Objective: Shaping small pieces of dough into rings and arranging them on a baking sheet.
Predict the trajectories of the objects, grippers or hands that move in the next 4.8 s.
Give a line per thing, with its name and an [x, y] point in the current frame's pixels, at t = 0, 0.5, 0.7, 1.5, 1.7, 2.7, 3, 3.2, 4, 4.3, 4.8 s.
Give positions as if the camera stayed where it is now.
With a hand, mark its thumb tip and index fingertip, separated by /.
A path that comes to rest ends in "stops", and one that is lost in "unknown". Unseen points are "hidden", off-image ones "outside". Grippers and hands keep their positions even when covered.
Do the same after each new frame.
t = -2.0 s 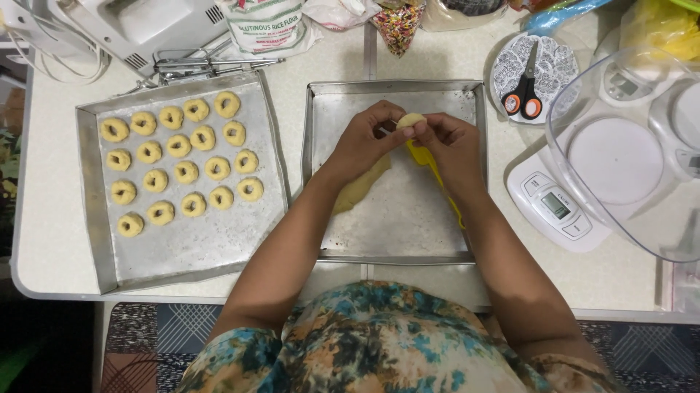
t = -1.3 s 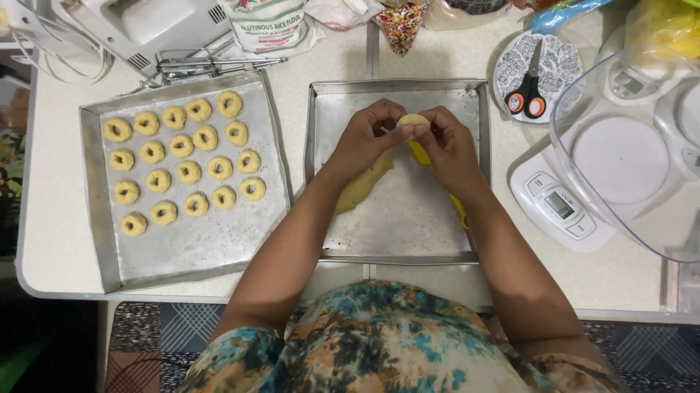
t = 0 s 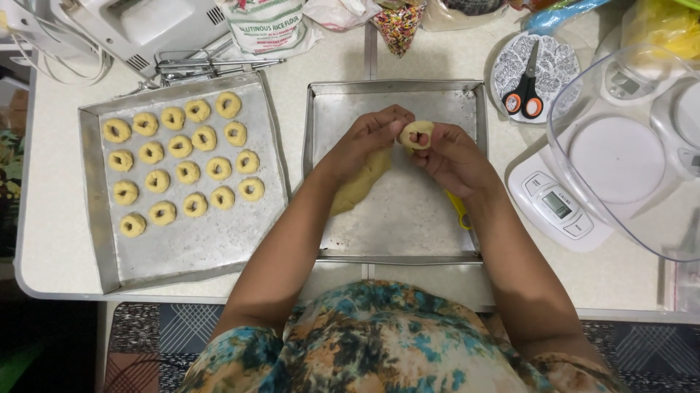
small piece of pale yellow dough: [417, 134] [412, 119] [411, 119] [412, 136] [412, 134] [407, 127] [416, 125] [416, 118] [408, 128] [421, 119] [409, 119]
left hand: [407, 125]/[415, 137] [406, 122]/[408, 126] [410, 128]/[414, 129] [415, 128]/[420, 135] [417, 132]/[418, 136] [403, 120]/[406, 133] [412, 125]/[416, 136] [403, 109]/[412, 100] [413, 133]/[412, 127] [414, 131]/[414, 119] [416, 131]/[409, 126]
right hand: [430, 126]/[420, 143] [411, 129]/[423, 109] [408, 131]/[416, 113] [403, 136]/[413, 125] [406, 129]/[416, 125] [407, 131]/[402, 138] [421, 124]/[412, 125] [419, 124]/[422, 115] [418, 123]/[419, 119] [421, 116]/[432, 97] [402, 131]/[411, 114]

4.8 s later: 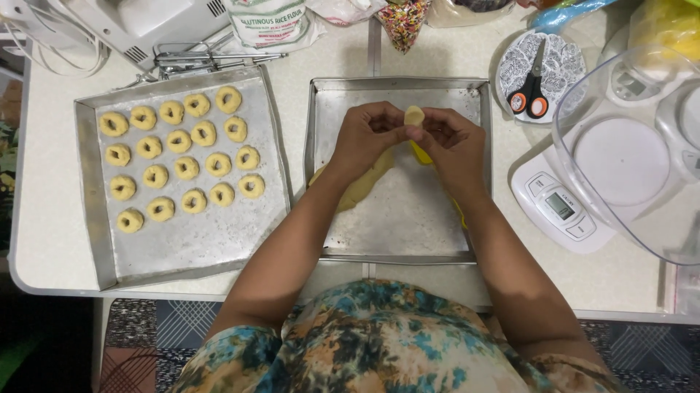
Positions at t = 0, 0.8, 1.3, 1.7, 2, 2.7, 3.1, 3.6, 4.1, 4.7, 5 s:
small piece of pale yellow dough: [415, 117] [421, 124] [421, 125] [418, 121] [422, 127] [415, 123] [420, 132] [419, 124] [416, 124] [412, 129] [424, 121]
left hand: [421, 129]/[413, 124] [423, 133]/[419, 127] [418, 126]/[419, 125] [414, 122]/[406, 117] [418, 120]/[419, 109] [411, 124]/[409, 115] [415, 129]/[414, 123] [414, 126]/[412, 120] [418, 130]/[421, 105] [409, 126]/[410, 120] [422, 134]/[424, 104]
right hand: [407, 130]/[417, 112] [420, 117]/[418, 122] [430, 114]/[425, 113] [405, 137]/[416, 100] [406, 135]/[415, 124] [416, 124]/[416, 113] [424, 124]/[424, 120] [426, 118]/[429, 107] [406, 133]/[420, 113] [405, 136]/[413, 120] [421, 124]/[429, 114]

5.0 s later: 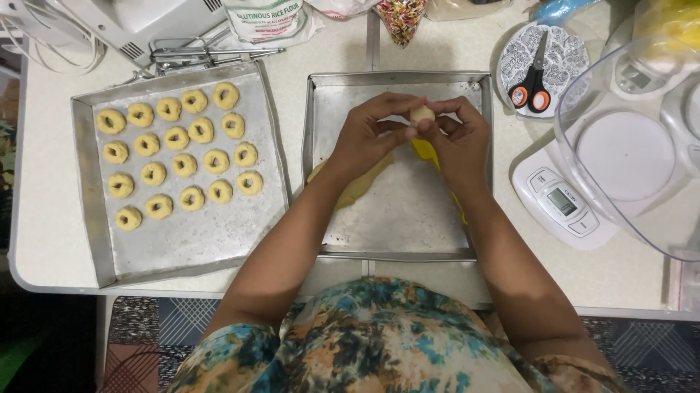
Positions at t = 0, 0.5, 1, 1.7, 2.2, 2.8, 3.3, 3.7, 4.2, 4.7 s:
small piece of pale yellow dough: [422, 116] [415, 120] [410, 126] [414, 121] [414, 118] [415, 119] [418, 109] [413, 120] stops
left hand: [420, 129]/[422, 99] [406, 119]/[410, 112] [412, 124]/[414, 116] [414, 117]/[413, 111] [414, 117]/[416, 107] [412, 112]/[419, 103] [416, 114]/[418, 95] [410, 122]/[410, 113] [410, 113]/[409, 107] [416, 113]/[415, 109]
right hand: [419, 119]/[428, 109] [408, 121]/[417, 110] [416, 119]/[415, 117] [409, 125]/[414, 111] [411, 124]/[419, 109] [412, 124]/[424, 109] [420, 110]/[427, 100] [410, 118]/[414, 111] [414, 117]/[419, 106] [412, 122]/[415, 111]

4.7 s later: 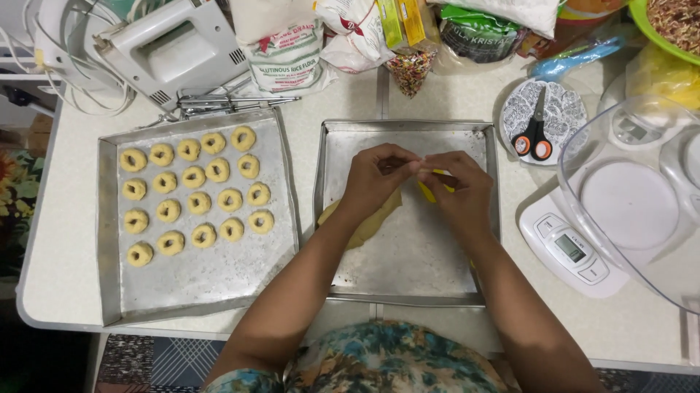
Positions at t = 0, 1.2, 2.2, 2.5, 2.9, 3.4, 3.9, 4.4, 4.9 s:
small piece of pale yellow dough: [422, 166] [423, 157] [415, 164] [415, 166] [420, 165] [417, 165] [424, 169] [438, 163] [428, 160]
right hand: [419, 172]/[422, 162] [424, 164]/[429, 147] [419, 170]/[422, 155] [420, 170]/[423, 157] [420, 170]/[426, 153] [420, 170]/[415, 167] [419, 177]/[417, 183] [446, 160]/[440, 169] [425, 167]/[431, 151]

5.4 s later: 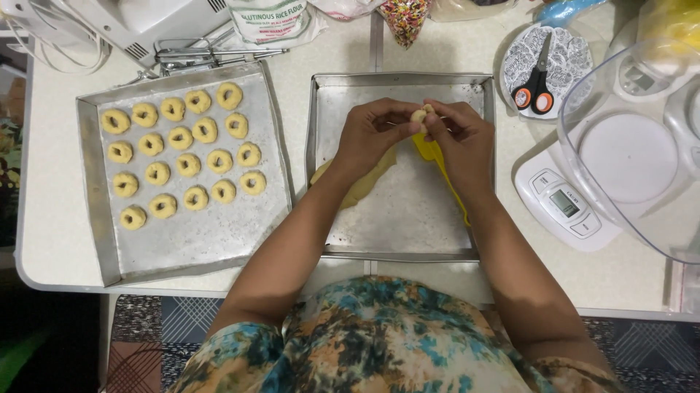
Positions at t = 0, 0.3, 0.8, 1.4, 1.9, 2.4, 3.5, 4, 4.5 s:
small piece of pale yellow dough: [422, 116] [412, 118] [409, 124] [418, 119] [423, 128] [420, 119] [421, 124] [422, 116] [422, 129]
left hand: [426, 126]/[424, 108] [423, 129]/[419, 100] [407, 122]/[408, 115] [426, 132]/[419, 109] [429, 147]/[423, 115] [423, 128]/[422, 110] [416, 125]/[413, 123] [419, 121]/[415, 112] [418, 129]/[416, 118]
right hand: [430, 113]/[428, 101] [424, 117]/[412, 104] [403, 133]/[408, 115] [430, 113]/[421, 106] [417, 122]/[421, 108] [420, 116]/[423, 105] [417, 126]/[413, 115] [433, 112]/[423, 94] [428, 116]/[430, 114]

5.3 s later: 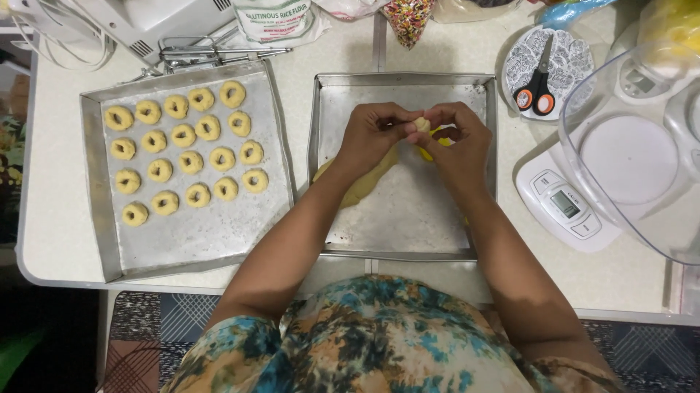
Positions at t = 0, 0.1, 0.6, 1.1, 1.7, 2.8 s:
left hand: [419, 125]/[422, 114] [416, 123]/[419, 115] [415, 124]/[412, 125] [418, 118]/[423, 107] [424, 122]/[421, 105] [416, 118]/[410, 98]
right hand: [406, 131]/[426, 115] [406, 132]/[422, 114] [414, 123]/[407, 116] [418, 122]/[427, 86] [424, 117]/[425, 105] [408, 131]/[418, 104]

